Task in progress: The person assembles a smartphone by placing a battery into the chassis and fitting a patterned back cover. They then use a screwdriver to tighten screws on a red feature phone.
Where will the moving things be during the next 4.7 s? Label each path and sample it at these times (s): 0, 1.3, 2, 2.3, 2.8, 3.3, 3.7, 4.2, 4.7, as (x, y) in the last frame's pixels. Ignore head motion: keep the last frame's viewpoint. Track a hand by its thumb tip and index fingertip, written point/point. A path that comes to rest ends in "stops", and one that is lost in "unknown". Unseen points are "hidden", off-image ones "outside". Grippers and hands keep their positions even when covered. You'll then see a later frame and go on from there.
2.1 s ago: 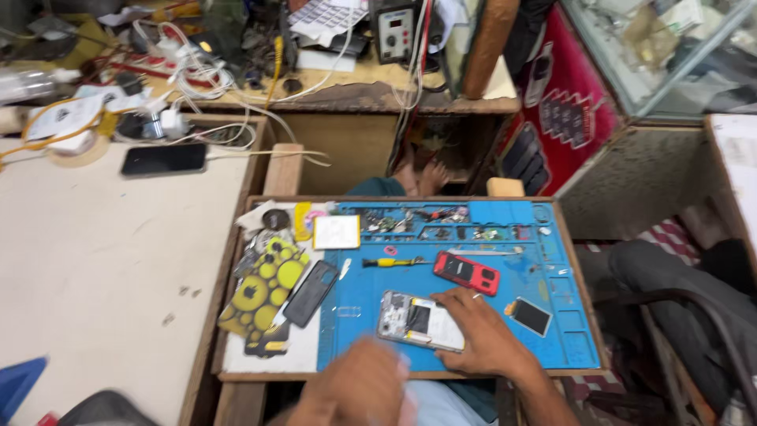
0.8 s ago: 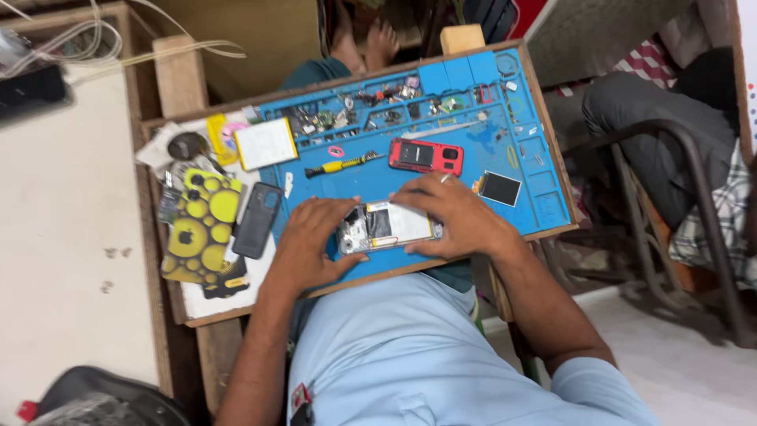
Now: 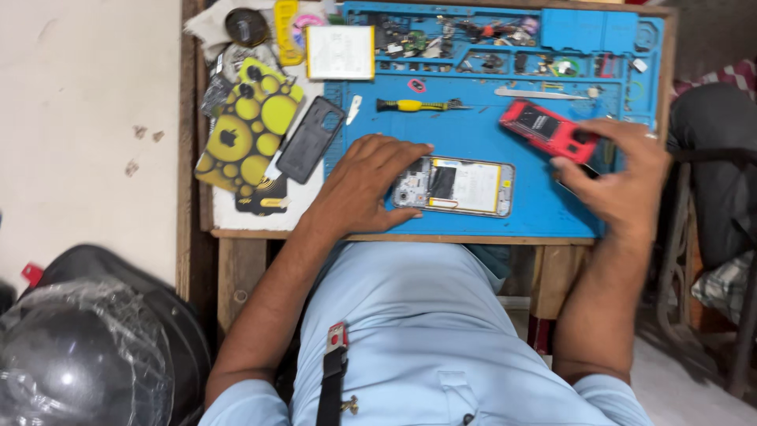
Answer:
yellow bubble-patterned back cover: (250, 124) (250, 124) (274, 117) (363, 118) (459, 167) (446, 187) (444, 186) (439, 183) (447, 188)
red feature phone: (548, 130) (590, 121) (592, 121) (580, 122) stops
black feature phone back cover: (311, 138) (329, 133) (334, 151) (334, 151) (334, 151) (338, 142) (319, 145) stops
left hand: (416, 218)/(429, 148) (336, 160)/(329, 126) (269, 119)/(242, 97) (358, 125)/(336, 109) (436, 182)/(430, 173) (349, 158)/(334, 124) (388, 209)/(398, 160) (393, 214)/(396, 169) (391, 214)/(397, 183)
right hand: (560, 165)/(586, 134) (593, 157)/(621, 157) (610, 154)/(626, 146) (548, 161)/(581, 137) (471, 211)/(493, 161) (473, 231)/(471, 180) (468, 232)/(465, 182) (466, 222)/(460, 179) (478, 193)/(486, 160)

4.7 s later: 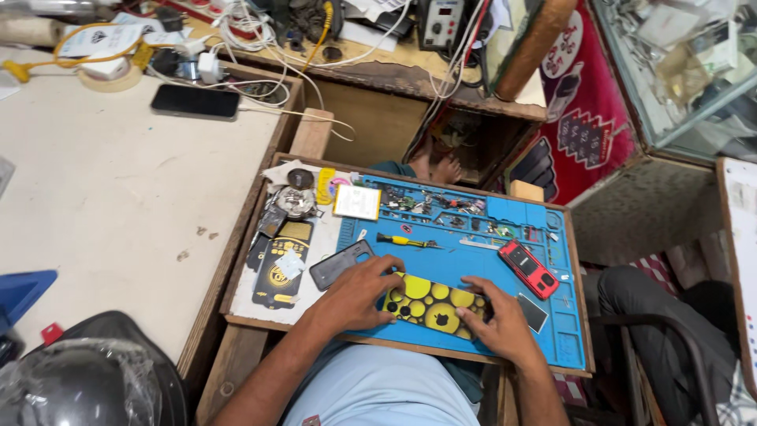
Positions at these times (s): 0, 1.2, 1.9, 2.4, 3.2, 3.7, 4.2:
yellow bubble-patterned back cover: (435, 306) (443, 286) (438, 275) (430, 284) (426, 294) (421, 276) (425, 265)
left hand: (390, 322)/(397, 296) (411, 289)/(410, 247) (403, 280)/(395, 243) (400, 245)/(411, 252) (404, 256)/(407, 263) (393, 253)/(401, 239) (419, 276)/(421, 269)
right hand: (460, 314)/(465, 289) (468, 298)/(470, 278) (471, 296)/(467, 278) (461, 303)/(457, 283) (472, 286)/(465, 286) (469, 289)/(460, 291) (454, 303)/(449, 292)

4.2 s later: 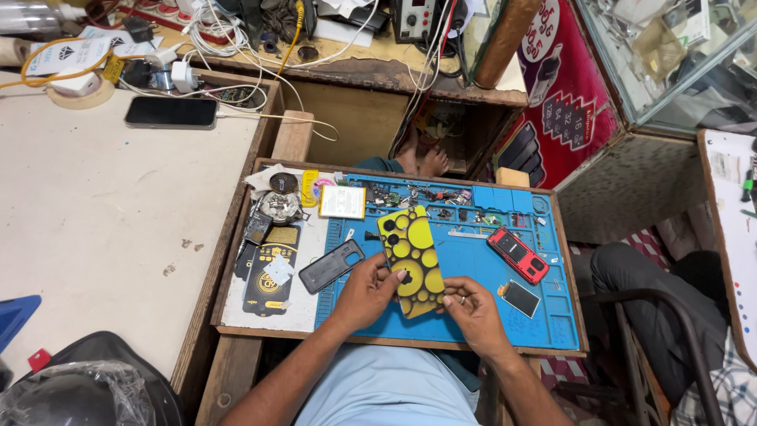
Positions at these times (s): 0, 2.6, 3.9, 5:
yellow bubble-patterned back cover: (412, 260) (389, 274) (269, 271) (255, 278)
black feature phone back cover: (331, 265) (331, 265) (326, 274) (368, 266)
left hand: (406, 273)/(408, 265) (371, 273)/(378, 250) (254, 262)/(247, 255) (241, 245)/(225, 225)

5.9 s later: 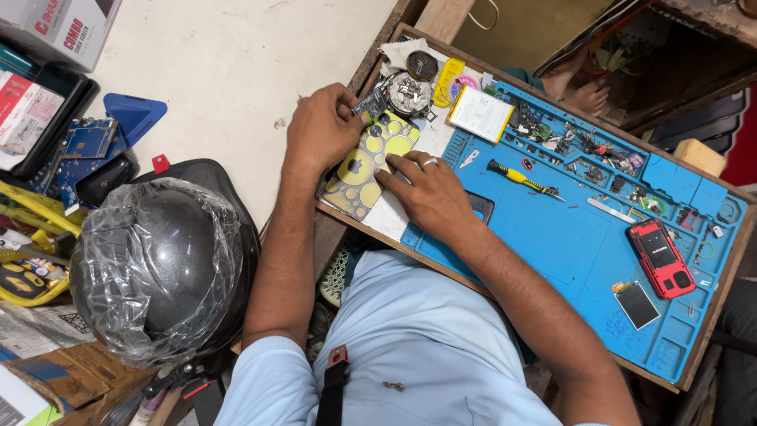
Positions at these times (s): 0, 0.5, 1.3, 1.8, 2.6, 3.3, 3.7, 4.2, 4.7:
yellow bubble-patterned back cover: (370, 164) (376, 164) (393, 145) (394, 153) (412, 146) (380, 154) stops
black feature phone back cover: (479, 207) (479, 207) (479, 207) (479, 207) (447, 199) (463, 206) (368, 68) (413, 146) (408, 167)
small dark rectangular phone part: (371, 104) (375, 89) (385, 82) stops
left hand: (361, 118)/(354, 109) (368, 102)/(360, 98) (398, 158)/(372, 130) (400, 178)/(371, 145) (422, 164)/(410, 102) (459, 212)/(456, 188) (381, 90)/(380, 40) (416, 143)/(425, 119) (411, 170)/(422, 129)
right hand: (399, 190)/(379, 171) (389, 195)/(379, 174) (413, 175)/(413, 155) (411, 176)/(417, 143) (471, 241)/(482, 205) (527, 218)/(538, 199) (535, 203)/(546, 191) (468, 217)/(471, 202) (447, 221)/(452, 208)

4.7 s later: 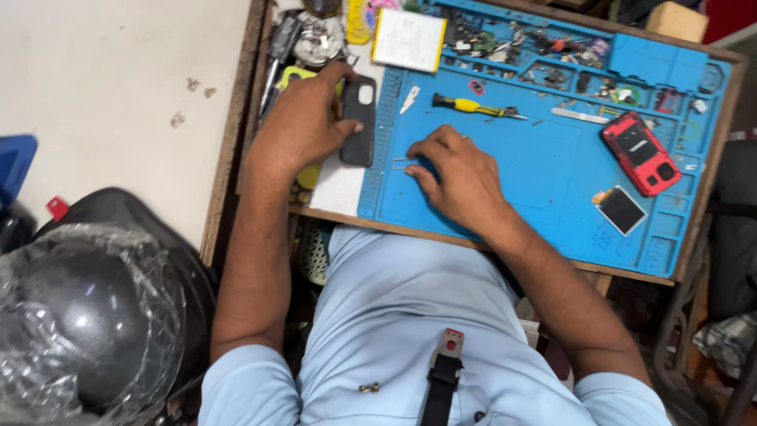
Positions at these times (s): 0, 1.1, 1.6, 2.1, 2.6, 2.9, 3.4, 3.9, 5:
opened silver smartphone: hidden hidden hidden hidden (331, 94) (297, 76) (257, 63) (319, 106) (315, 110)
yellow bubble-patterned back cover: (298, 130) (310, 133) (323, 136) (362, 138) (397, 88) (313, 66) (244, 58) (324, 69) (342, 90)
red feature phone: (640, 153) (640, 153) (640, 153) (640, 153) (640, 153) (640, 153) (640, 153) (640, 153) outside
black feature phone back cover: (358, 121) (368, 137) stops
small silver SIM tray: (405, 163) (452, 129) (459, 134) (526, 117) (601, 97) (651, 84) (711, 85) outside hidden
left hand: (356, 128)/(353, 77) (331, 144)/(278, 86) (342, 156)/(282, 84) (325, 111)/(315, 88) (290, 41)/(323, 11) (219, 47)/(269, 27) (142, 19)/outside (226, 33)/(274, 34) (261, 56)/(283, 50)
right hand: (410, 173)/(413, 158) (457, 137)/(464, 129) (457, 141)/(458, 110) (467, 151)/(470, 119) (533, 119)/(545, 97) (653, 80)/(673, 74) (729, 99)/(713, 96) outside outside

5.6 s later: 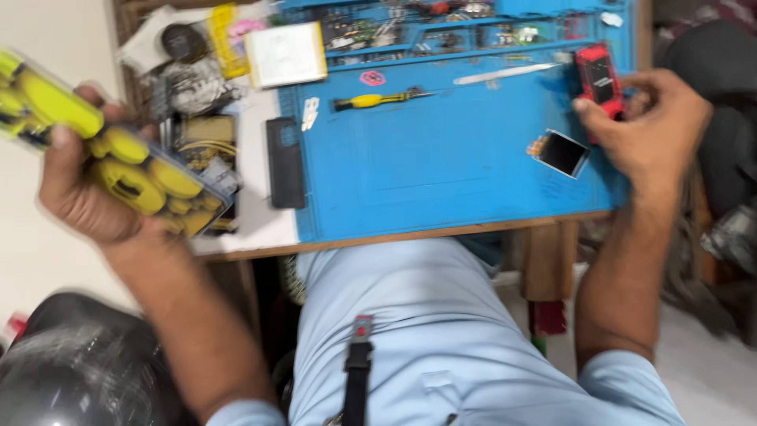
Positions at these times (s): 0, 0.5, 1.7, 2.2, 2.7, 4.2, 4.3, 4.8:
yellow bubble-patterned back cover: (112, 144) (52, 173) (21, 169) (9, 163) (4, 160) (5, 176) (8, 176) (12, 174)
red feature phone: (598, 89) (570, 114) stops
left hand: (63, 132)/(94, 111) outside outside outside outside outside outside outside
right hand: (590, 107)/(625, 90) (342, 213)/(324, 130) (231, 218)/(195, 197) (231, 214)/(223, 213) (194, 205)/(180, 202) (224, 167)/(215, 160) (226, 167)/(205, 157) (245, 184)/(221, 160)

